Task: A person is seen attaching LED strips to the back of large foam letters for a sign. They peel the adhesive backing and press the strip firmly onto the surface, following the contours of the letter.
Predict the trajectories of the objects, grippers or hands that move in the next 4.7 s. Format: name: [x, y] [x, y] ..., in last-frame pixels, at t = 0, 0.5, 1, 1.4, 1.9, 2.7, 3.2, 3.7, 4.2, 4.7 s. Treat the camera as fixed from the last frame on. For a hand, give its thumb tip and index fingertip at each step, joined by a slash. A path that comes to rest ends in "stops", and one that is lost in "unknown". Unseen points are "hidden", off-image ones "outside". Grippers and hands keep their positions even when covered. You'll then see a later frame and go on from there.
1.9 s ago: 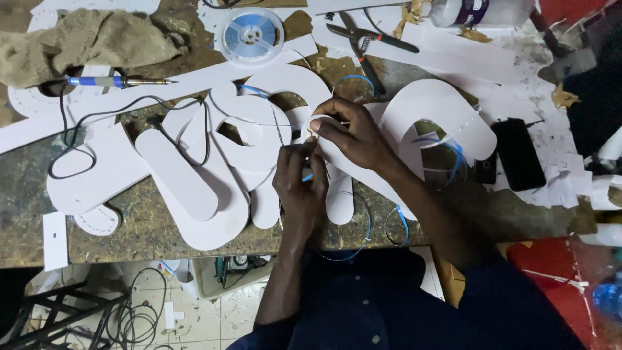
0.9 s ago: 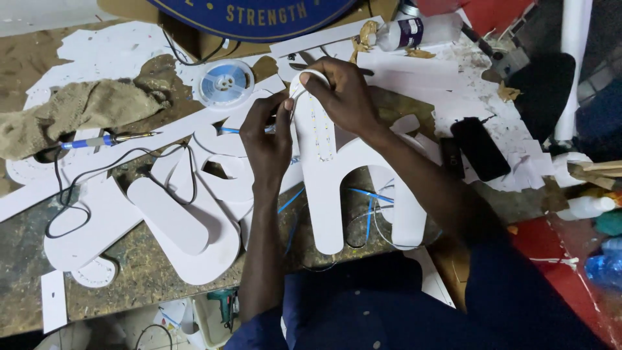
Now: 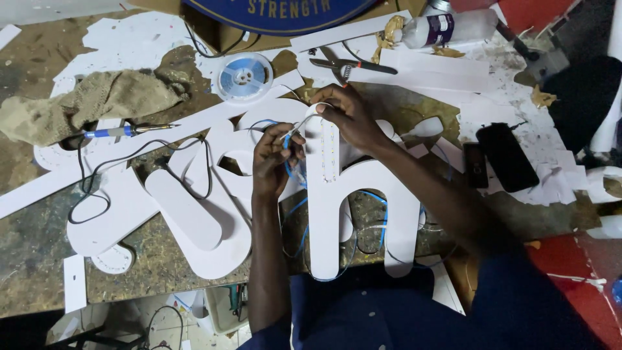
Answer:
white foam letter h: [342, 180] [340, 184] [340, 186] [338, 190] [334, 191] [335, 196] [344, 193] stops
white LED strip: [305, 121] [310, 131] [316, 135] [313, 142] [312, 140] [312, 141] [325, 139] [322, 144] [318, 142] [317, 146]
blue adhesive backing tape: [288, 151] [303, 152] [295, 127] [290, 127] [290, 127] [301, 144] [156, 145] [254, 144] stops
left hand: [286, 150]/[290, 125] [315, 151]/[306, 134] [317, 159]/[316, 138] [309, 161]/[310, 147] [307, 153]/[305, 147] [307, 126]/[306, 119] [84, 134]/[58, 129] [313, 153]/[314, 136] [311, 157]/[315, 143] [320, 166]/[320, 147]
right hand: [317, 104]/[312, 97] [318, 107]/[310, 105] [311, 119]/[313, 110] [311, 121]/[315, 113] [311, 123]/[315, 115] [312, 131]/[315, 122] [327, 124]/[328, 122] [335, 137]/[325, 124] [330, 135]/[328, 129] [317, 138]/[321, 110]

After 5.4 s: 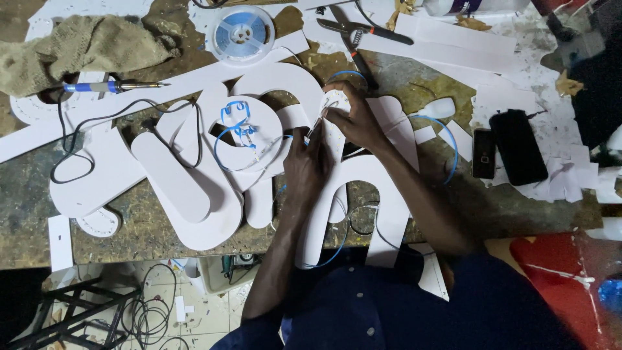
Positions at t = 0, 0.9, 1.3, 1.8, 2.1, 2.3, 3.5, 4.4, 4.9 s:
white foam letter h: [342, 172] [343, 173] [345, 173] [345, 163] [349, 159] [346, 159] [346, 160] [351, 158] [352, 151]
white LED strip: [319, 120] [318, 119] [320, 119] [325, 118] [331, 118] [330, 124] stops
left hand: [323, 145]/[321, 123] [324, 149]/[321, 124] [327, 150]/[324, 124] [318, 157]/[320, 130] [319, 159]/[324, 133] [318, 165]/[323, 145] [327, 162]/[325, 143] [327, 164]/[326, 145] [330, 156]/[327, 137]
right hand: [325, 108]/[325, 86] [323, 110]/[326, 92] [327, 104]/[328, 91] [331, 90]/[333, 83] [336, 88]/[335, 81] [338, 91]/[337, 85] [338, 94]/[337, 89] [326, 145]/[326, 122] [343, 118]/[342, 87]

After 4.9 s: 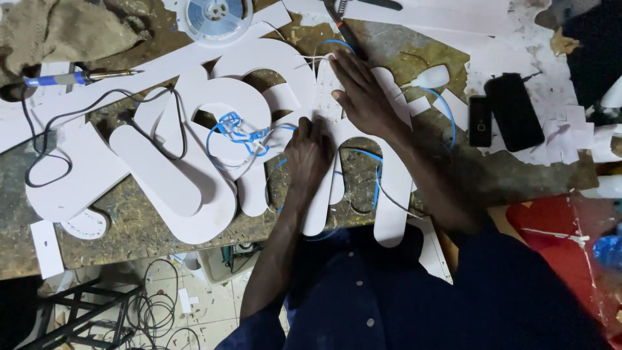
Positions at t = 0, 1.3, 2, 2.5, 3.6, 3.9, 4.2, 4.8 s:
white foam letter h: [345, 128] [354, 79] [356, 80] [298, 61] [282, 67] [290, 62] [286, 66] [289, 72]
white LED strip: [321, 102] [327, 108] [339, 115] [324, 109] [322, 122] [336, 124] [334, 131] [318, 116]
blue adhesive backing tape: [240, 134] [305, 180] [329, 204] [313, 170] [328, 165] [347, 158] [330, 141] [330, 141]
left hand: [323, 135]/[319, 115] [315, 194]/[307, 184] [325, 183]/[327, 170] [355, 156]/[348, 159] [309, 134]/[318, 112] [325, 130]/[328, 124] [330, 144]/[336, 130] [278, 108]/[271, 74]
right hand: [334, 93]/[330, 59] [356, 139]/[361, 109] [344, 141]/[339, 114] [344, 122]/[337, 105] [350, 136]/[345, 136] [379, 146]/[372, 146] [461, 119]/[479, 84] [349, 130]/[345, 128]

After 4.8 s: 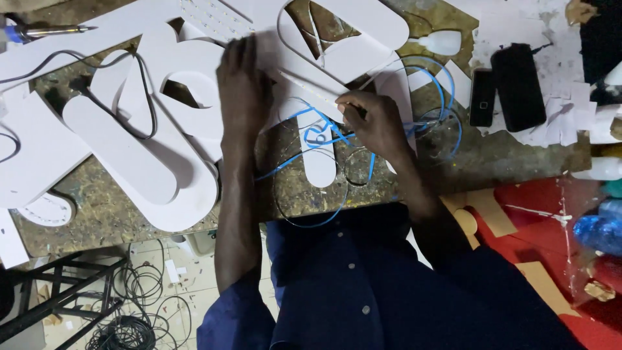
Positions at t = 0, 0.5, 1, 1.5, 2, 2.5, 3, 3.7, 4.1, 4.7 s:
white foam letter h: [272, 34] [274, 39] [276, 41] [275, 29] [275, 29] [280, 25] [279, 26] [284, 26] [302, 28] [306, 19]
white LED strip: [306, 87] [304, 87] [307, 94] [307, 96] [297, 85] [297, 85] [297, 91] [297, 93] [299, 99] [288, 98]
left hand: [260, 77]/[251, 35] [251, 67]/[237, 39] [248, 68]/[240, 39] [251, 76]/[242, 44] [347, 126]/[334, 101] [327, 132]/[323, 106] [332, 134]/[331, 118] [319, 139]/[325, 123] [315, 134]/[298, 126] [309, 136]/[305, 129]
right hand: [340, 106]/[336, 102] [351, 120]/[340, 109] [351, 128]/[342, 113] [353, 128]/[343, 115] [355, 126]/[341, 118] [355, 122]/[349, 117] [342, 123]/[344, 119] [332, 124]/[333, 105] [321, 131]/[325, 102] [310, 153]/[313, 101]

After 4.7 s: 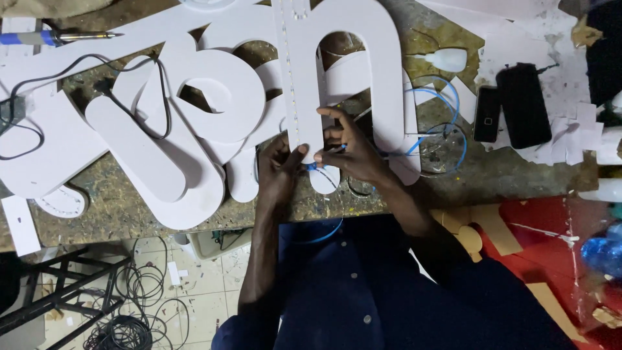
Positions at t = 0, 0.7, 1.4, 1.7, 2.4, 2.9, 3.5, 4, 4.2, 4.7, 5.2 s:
white foam letter h: [313, 34] [352, 50] [355, 63] [353, 65] [357, 65] [357, 63] [353, 42] [348, 55] outside outside [357, 109]
white LED strip: [294, 107] [310, 112] [310, 113] [313, 111] [314, 110] [314, 106] [304, 102] [287, 83] [252, 59] [218, 53] [310, 102]
blue adhesive backing tape: [316, 165] [316, 165] [316, 165] [316, 165] [316, 165] [316, 165] [423, 112] [508, 56] [562, 83] [421, 187] [489, 38]
left hand: [312, 143]/[309, 136] [311, 145]/[307, 123] [308, 150]/[309, 146] [312, 154]/[310, 145] [315, 146]/[308, 148] [321, 140]/[297, 122] [275, 103]/[254, 79] [222, 91]/[189, 68] [178, 78]/[140, 68] [199, 47]/[163, 46] [261, 93]/[247, 74]
right hand: [313, 160]/[317, 110] [323, 146]/[317, 144] [319, 143]/[315, 138] [318, 137]/[317, 138] [323, 144]/[326, 140] [319, 140]/[317, 140] [424, 102]/[418, 98] [531, 50]/[537, 28] [574, 71]/[605, 23] [415, 183]/[390, 133] [419, 80]/[432, 45]

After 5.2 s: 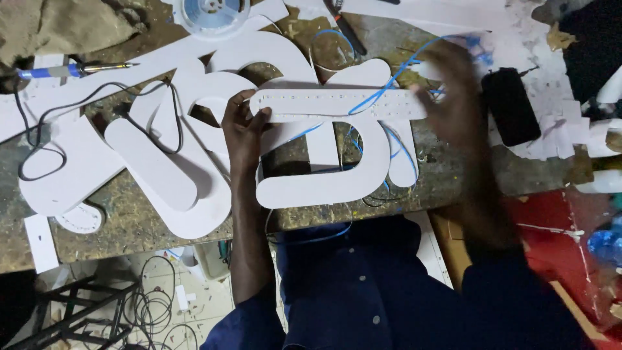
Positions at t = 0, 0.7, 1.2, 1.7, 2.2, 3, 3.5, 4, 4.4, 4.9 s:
blue adhesive backing tape: [466, 47] [466, 53] [466, 53] [466, 53] [466, 53] [466, 53] [466, 53] [466, 53] [466, 53] [470, 98]
left hand: [266, 108]/[253, 92] [262, 105]/[262, 95] [274, 110]/[264, 94] [275, 113]/[259, 99] [329, 133]/[330, 108] [335, 120]/[345, 102] [346, 118]/[347, 105] [350, 122]/[355, 108] [351, 131]/[358, 118] [344, 116]/[351, 106]
right hand: [408, 88]/[418, 57] [344, 108]/[340, 101] [344, 109]/[340, 107] [341, 116]/[340, 110] [347, 106]/[346, 107] [364, 113]/[354, 109] [367, 114]/[363, 114] [376, 119]/[372, 118] [373, 125]/[371, 125] [551, 87]/[545, 91]

